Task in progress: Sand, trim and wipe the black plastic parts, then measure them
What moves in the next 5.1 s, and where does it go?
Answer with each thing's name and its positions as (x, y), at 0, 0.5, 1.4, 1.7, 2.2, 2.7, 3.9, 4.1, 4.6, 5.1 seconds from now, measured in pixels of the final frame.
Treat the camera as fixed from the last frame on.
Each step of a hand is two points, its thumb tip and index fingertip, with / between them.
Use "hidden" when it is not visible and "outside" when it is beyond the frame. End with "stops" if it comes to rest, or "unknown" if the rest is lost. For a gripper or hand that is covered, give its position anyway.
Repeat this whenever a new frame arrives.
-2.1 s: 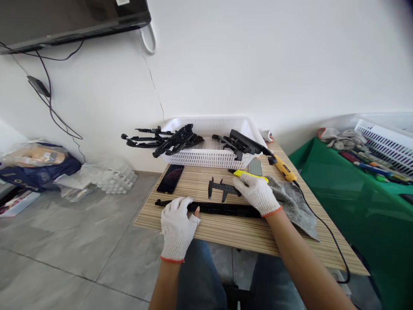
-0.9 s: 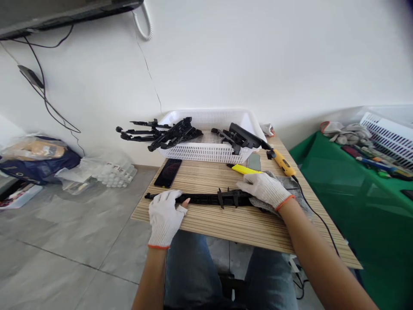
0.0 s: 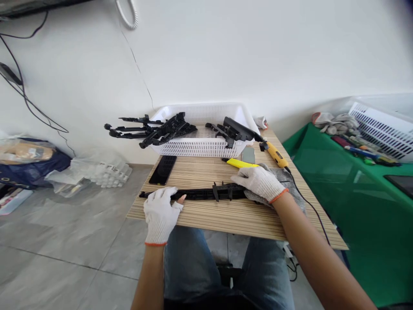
dark vernier caliper: (231, 189) (230, 188) (237, 193) (239, 196) (241, 199) (241, 199) (244, 189) (245, 189) (239, 195) (239, 196)
right hand: (233, 177)/(241, 184) (233, 177)/(245, 185) (247, 189)/(247, 194) (249, 193)/(246, 196) (254, 200)/(249, 198) (255, 200)/(250, 199) (250, 195)/(264, 196) (252, 193)/(265, 196) (252, 199)/(252, 195) (253, 198)/(247, 194)

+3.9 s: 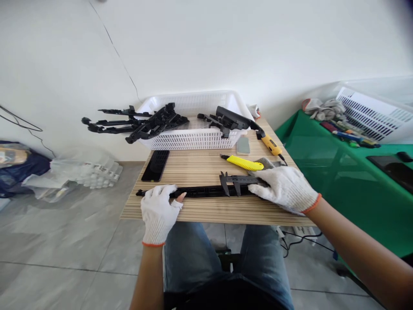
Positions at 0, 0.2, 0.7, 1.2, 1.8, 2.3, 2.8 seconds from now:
dark vernier caliper: (240, 180) (241, 180) (237, 186) (236, 190) (243, 162) (202, 167) (206, 141)
left hand: (181, 193)/(174, 188) (181, 193)/(174, 188) (182, 193)/(174, 188) (182, 193)/(174, 188) (180, 193)/(173, 189) (178, 195)/(172, 191) (146, 200)/(141, 189)
right hand: (247, 185)/(260, 185) (249, 183)/(261, 185) (249, 189)/(249, 185) (250, 188)/(243, 184) (256, 169)/(250, 172) (239, 179)/(232, 170) (269, 177)/(263, 179)

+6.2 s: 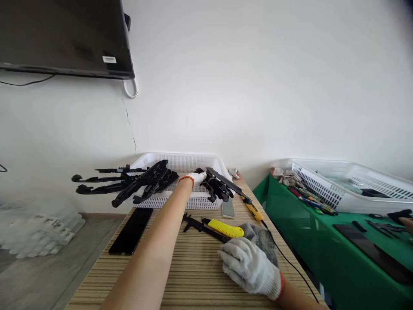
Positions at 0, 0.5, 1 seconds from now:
grey wiping cloth: (261, 242) (248, 240) (237, 239)

